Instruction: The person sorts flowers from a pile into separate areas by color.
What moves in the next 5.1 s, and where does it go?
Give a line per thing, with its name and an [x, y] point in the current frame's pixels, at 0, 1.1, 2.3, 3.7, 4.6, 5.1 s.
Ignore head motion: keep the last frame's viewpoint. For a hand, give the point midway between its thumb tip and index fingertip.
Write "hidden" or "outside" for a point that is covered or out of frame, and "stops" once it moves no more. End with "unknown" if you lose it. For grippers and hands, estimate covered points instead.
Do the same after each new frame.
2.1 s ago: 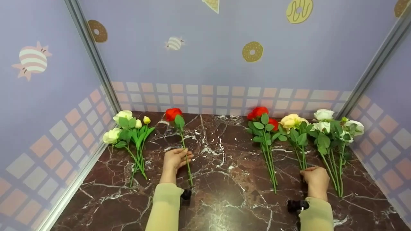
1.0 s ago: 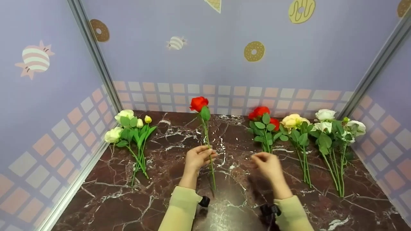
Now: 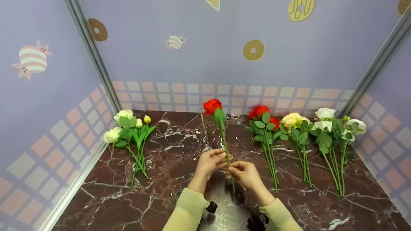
red rose: [223, 136] [259, 136] [256, 144] stops
pale green rose: [127, 146] [127, 146] [127, 146] [126, 147] [154, 153] [152, 149]
cream tulip: [139, 142] [139, 142] [139, 142] [141, 139] [188, 158] [189, 160]
left hand: [224, 150] [199, 142] [151, 138] [137, 150] [172, 156] [159, 147]
right hand: [227, 165] [261, 159] [263, 165] [221, 159] [213, 164] [213, 164]

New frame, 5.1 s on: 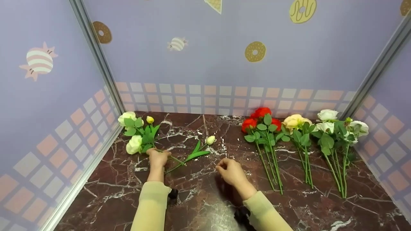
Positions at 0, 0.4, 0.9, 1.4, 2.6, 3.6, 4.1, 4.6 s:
pale green rose: [154, 150] [161, 139] [190, 132] [207, 133] [226, 135] [227, 140] stops
cream tulip: [189, 158] [189, 158] [189, 158] [189, 158] [189, 158] [189, 154] [196, 144] [194, 138]
left hand: [161, 147] [170, 143] [199, 142] [212, 144] [182, 157] [179, 158] [192, 152] [196, 145]
right hand: [215, 165] [213, 165] [204, 159] [209, 159] [225, 153] [226, 158] [227, 159] [224, 153]

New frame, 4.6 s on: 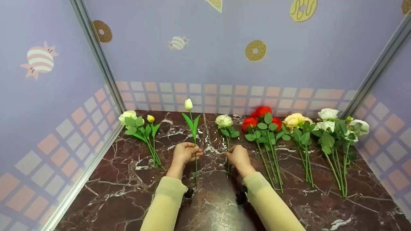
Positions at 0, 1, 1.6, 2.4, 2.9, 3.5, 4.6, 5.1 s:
cream tulip: [195, 137] [195, 131] [196, 134] [202, 141] stops
yellow tulip: [153, 140] [153, 140] [153, 140] [153, 140] [152, 140] [158, 140] [182, 122] [192, 123]
left hand: [196, 144] [199, 139] [182, 137] [149, 147] [150, 148] [157, 146] [189, 138] [195, 138]
right hand: [224, 152] [199, 156] [198, 154] [200, 157] [199, 158] [200, 157] [191, 148] [194, 149]

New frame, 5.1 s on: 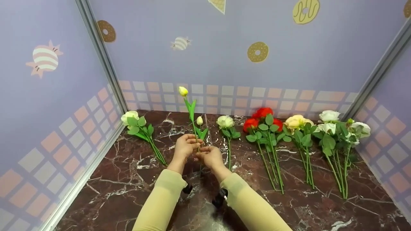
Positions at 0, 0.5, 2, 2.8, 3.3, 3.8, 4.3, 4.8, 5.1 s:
yellow tulip: [193, 123] [196, 130] [207, 143] stops
pale green rose: [146, 135] [146, 135] [147, 135] [145, 129] [168, 118] [192, 116] [204, 118] [227, 124] [233, 128]
left hand: [197, 138] [184, 136] [152, 150] [155, 141] [176, 135] [197, 137] [197, 139] [167, 141] [154, 145]
right hand: [195, 149] [197, 153] [203, 161] [204, 155] [197, 153] [196, 152] [206, 155] [223, 156] [226, 158]

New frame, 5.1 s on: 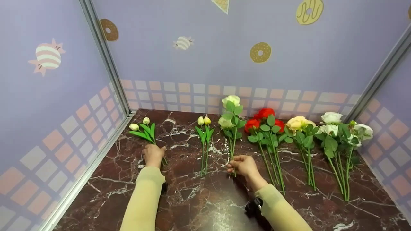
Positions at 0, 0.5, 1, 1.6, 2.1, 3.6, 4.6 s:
pale green rose: [235, 128] [239, 136] stops
cream tulip: [150, 139] [150, 139] [150, 139] [152, 138] [152, 130] [207, 130] [209, 140]
left hand: [155, 144] [155, 149] [155, 150] [156, 145] [159, 136] [205, 139] [157, 145]
right hand: [228, 158] [232, 162] [233, 163] [235, 154] [226, 152] [204, 153] [204, 162]

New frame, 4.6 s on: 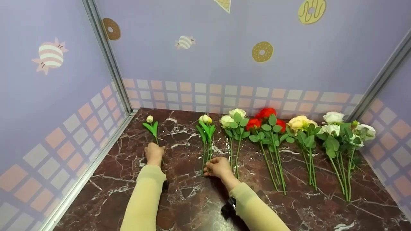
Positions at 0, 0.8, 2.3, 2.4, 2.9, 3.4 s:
cream tulip: [157, 138] [155, 137] [191, 126] [196, 126] [209, 135] [213, 138]
left hand: [158, 144] [156, 148] [193, 139] [197, 140] [206, 146] [197, 142]
right hand: [205, 161] [203, 164] [196, 154] [196, 154] [203, 159] [206, 162]

